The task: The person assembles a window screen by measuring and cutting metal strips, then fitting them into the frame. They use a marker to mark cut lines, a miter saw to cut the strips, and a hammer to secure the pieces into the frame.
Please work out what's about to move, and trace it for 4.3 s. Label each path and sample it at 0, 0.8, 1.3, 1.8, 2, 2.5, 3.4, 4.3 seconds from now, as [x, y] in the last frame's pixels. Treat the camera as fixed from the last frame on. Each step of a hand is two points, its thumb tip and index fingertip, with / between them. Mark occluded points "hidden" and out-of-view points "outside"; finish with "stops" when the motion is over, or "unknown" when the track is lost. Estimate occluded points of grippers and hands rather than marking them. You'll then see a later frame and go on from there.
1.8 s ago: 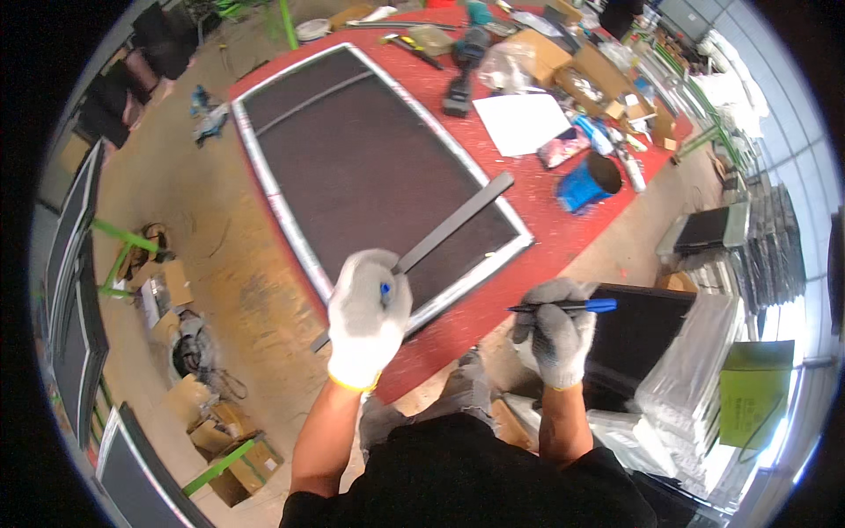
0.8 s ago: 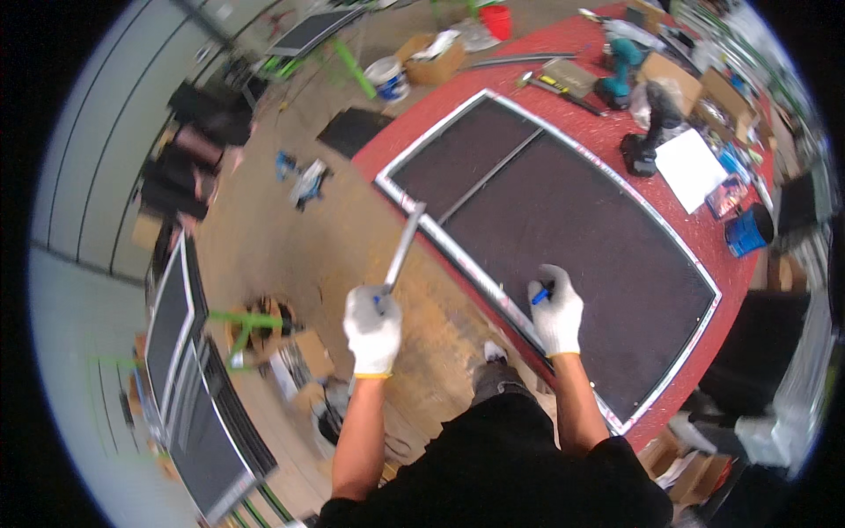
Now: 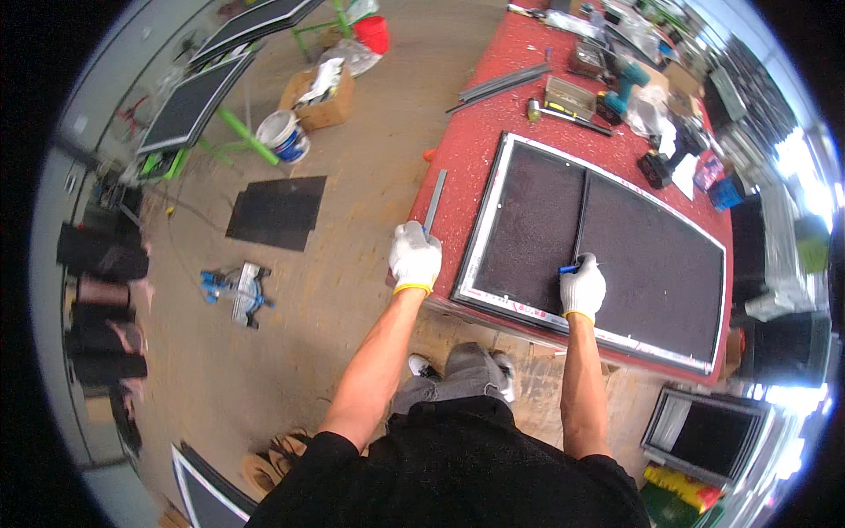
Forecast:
gray metal strip: [581, 222] [567, 197] [530, 205] [568, 212] [514, 204] [506, 203] [495, 224] [494, 228]
blue and black marker: [573, 267] [553, 296] [489, 313] [462, 233] [487, 287] [474, 274] [454, 339] [443, 322]
small blue marker cap: [467, 308] [480, 222] [520, 224] [562, 227] hidden hidden [484, 226] [489, 222]
left hand: [428, 236]/[419, 234] [479, 226]/[479, 215] [502, 248]/[507, 244] [555, 230]/[558, 225] [495, 248]/[504, 246] [487, 235]/[496, 242] [488, 220]/[497, 232] [493, 224]/[497, 223]
right hand: [575, 269]/[582, 258] [557, 289]/[564, 275] [489, 298]/[502, 292] [480, 236]/[502, 234] [490, 284]/[511, 275] [482, 275]/[495, 267] [459, 329]/[469, 329] [452, 306]/[462, 313]

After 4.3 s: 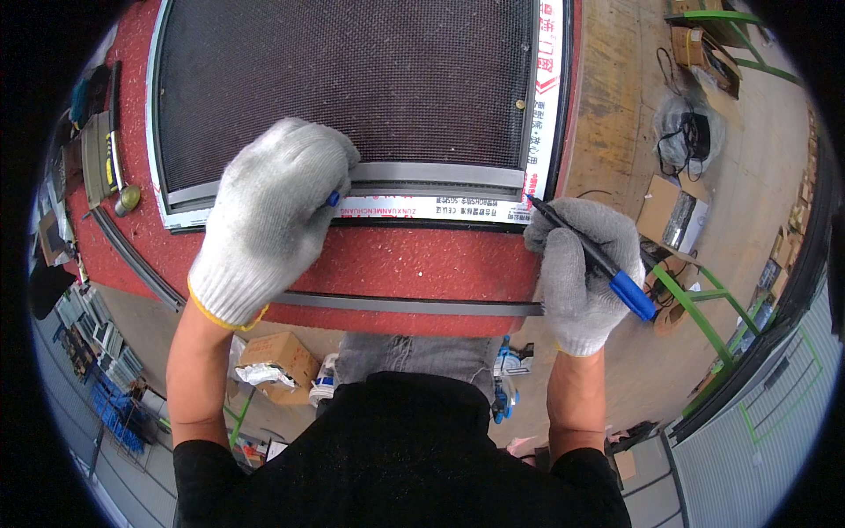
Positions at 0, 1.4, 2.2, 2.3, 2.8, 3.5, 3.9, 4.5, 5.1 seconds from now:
gray metal strip: [396, 306] [396, 306] [396, 306] [396, 306] [396, 306] [396, 306] [396, 306] [393, 282] [386, 292]
gray metal strip: [339, 176] [344, 178] [346, 177] [347, 178] [322, 164] [322, 164] [322, 164] [322, 164] [319, 128]
blue and black marker: [593, 256] [594, 244] [593, 245] [594, 244] [621, 316] [510, 452] [226, 176] [126, 264] [126, 264]
small blue marker cap: [333, 199] [329, 204] [327, 206] [328, 206] [333, 202] [408, 310] hidden hidden hidden
left hand: [333, 183]/[327, 183] [335, 186]/[338, 176] [333, 184]/[341, 174] [333, 183]/[341, 173] [346, 194]/[331, 195] [402, 331]/[384, 308] [282, 259]/[273, 249] [238, 193]/[217, 167] [312, 154]/[316, 127]
right hand: [550, 232]/[563, 208] [550, 225]/[560, 201] [549, 227]/[562, 203] [551, 227]/[562, 204] [577, 286]/[577, 260] [429, 360]/[426, 320] [366, 304]/[378, 250] [533, 302]/[543, 280] [513, 301]/[514, 279]

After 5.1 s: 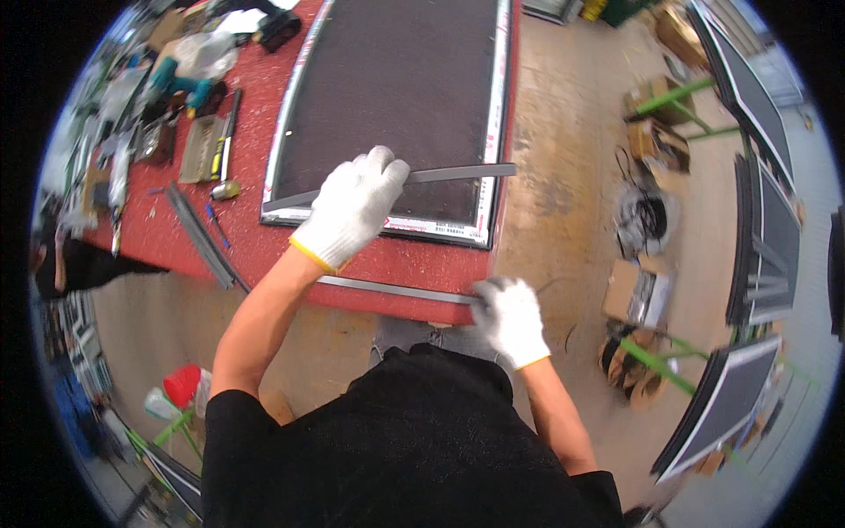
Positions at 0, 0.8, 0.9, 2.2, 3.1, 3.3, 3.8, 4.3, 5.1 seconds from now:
gray metal strip: [399, 290] [435, 337] [435, 337] hidden hidden hidden hidden hidden hidden
gray metal strip: [391, 181] [476, 438] [490, 447] [516, 433] [504, 435] stops
blue miter saw head: hidden [491, 517] [491, 517] [474, 473] [460, 450] stops
left hand: [388, 190]/[393, 179] [476, 440]/[466, 443] [490, 450]/[478, 455] [515, 437]/[522, 432] [503, 439]/[507, 436] stops
right hand: [478, 306]/[478, 289] [441, 418]/[438, 410] [451, 449]/[455, 439] [470, 494]/[464, 490] [451, 460]/[444, 461] [454, 461]/[445, 461] stops

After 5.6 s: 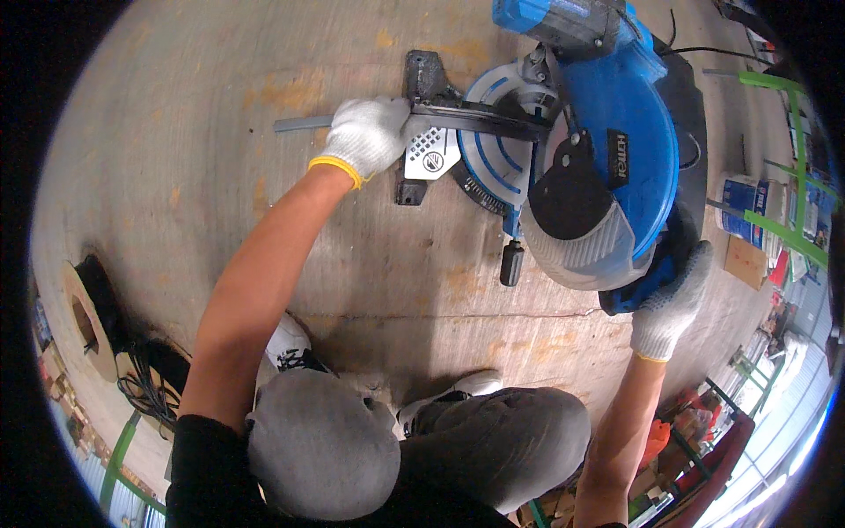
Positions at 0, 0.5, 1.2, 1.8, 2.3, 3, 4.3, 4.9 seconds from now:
gray metal strip: [409, 120] [407, 120] [409, 119] [409, 117] [409, 116] [413, 116] [715, 503] outside
blue miter saw head: [607, 168] [606, 168] [608, 165] [605, 167] [605, 167] [588, 182] [811, 371] [811, 371]
left hand: [424, 121]/[394, 123] [427, 119]/[395, 121] [426, 119]/[395, 117] [410, 118]/[399, 112] [426, 116]/[398, 114] [405, 119]/[399, 114] [720, 468]/[737, 433] outside
right hand: [697, 255]/[683, 221] [694, 244]/[681, 206] [709, 241]/[689, 207] [706, 241]/[682, 204] [703, 241]/[681, 204] [660, 248]/[656, 216] outside outside

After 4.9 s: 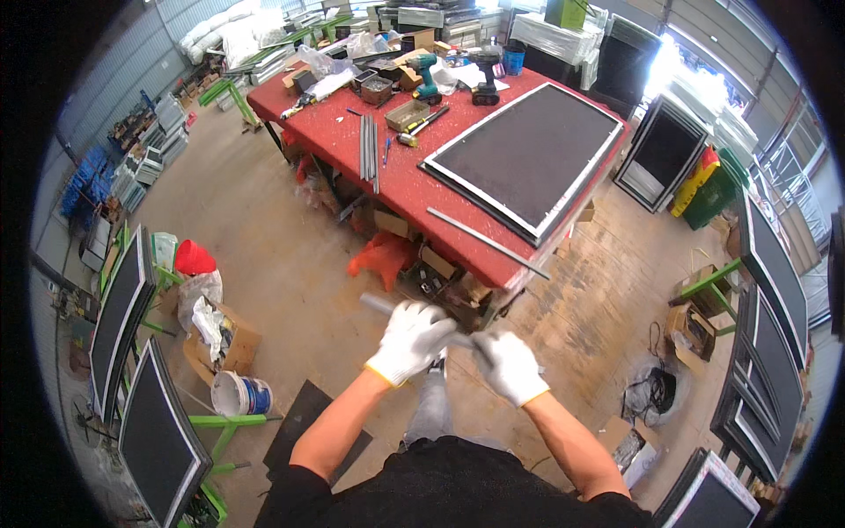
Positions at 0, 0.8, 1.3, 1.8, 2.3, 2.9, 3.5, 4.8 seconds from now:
gray metal strip: [488, 242] [488, 242] [488, 242] [488, 242] [488, 246] [514, 266] [402, 394] outside
gray metal strip: [442, 330] [484, 193] [487, 194] [489, 193] [490, 188] [490, 188] hidden hidden
left hand: [450, 337]/[448, 332] [481, 197]/[481, 195] [463, 190]/[474, 187] [443, 185]/[458, 174] [496, 262]/[499, 256] [499, 281]/[500, 270] [434, 399]/[411, 391] outside
right hand: [478, 351]/[476, 339] [506, 204]/[507, 199] [490, 206]/[497, 199] [514, 235]/[523, 215] [574, 283]/[574, 286] [553, 259]/[548, 255] [463, 310]/[450, 315] [334, 520]/[341, 519]

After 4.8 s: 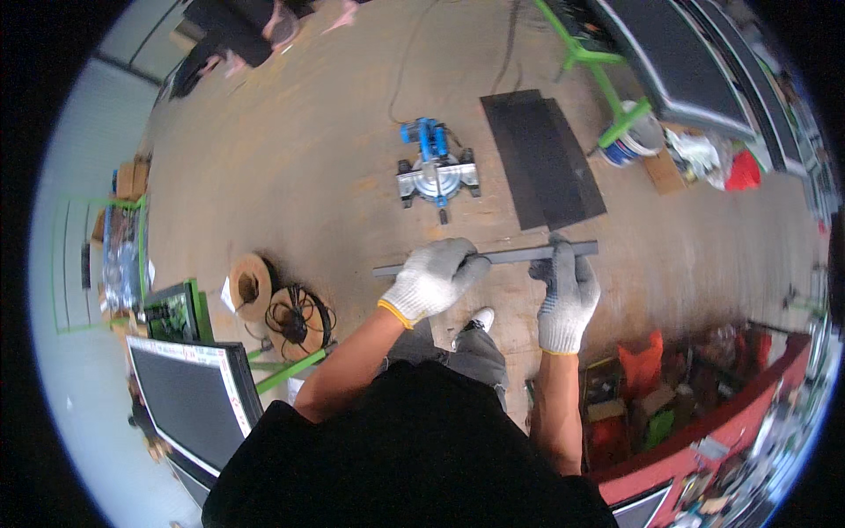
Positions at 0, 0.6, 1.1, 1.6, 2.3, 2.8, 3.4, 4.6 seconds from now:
gray metal strip: [486, 257] [379, 227] [400, 187] [405, 183] stops
blue miter saw head: [430, 140] [430, 140] [442, 148] [444, 162] [439, 166] [443, 170] stops
left hand: [480, 264]/[471, 258] [385, 220]/[375, 227] [406, 184]/[398, 185] [409, 182]/[400, 183] stops
right hand: [561, 248]/[547, 242] [479, 186]/[485, 181] [452, 111]/[466, 109] [479, 149]/[484, 141] [473, 162]/[481, 156] [476, 171]/[480, 166] stops

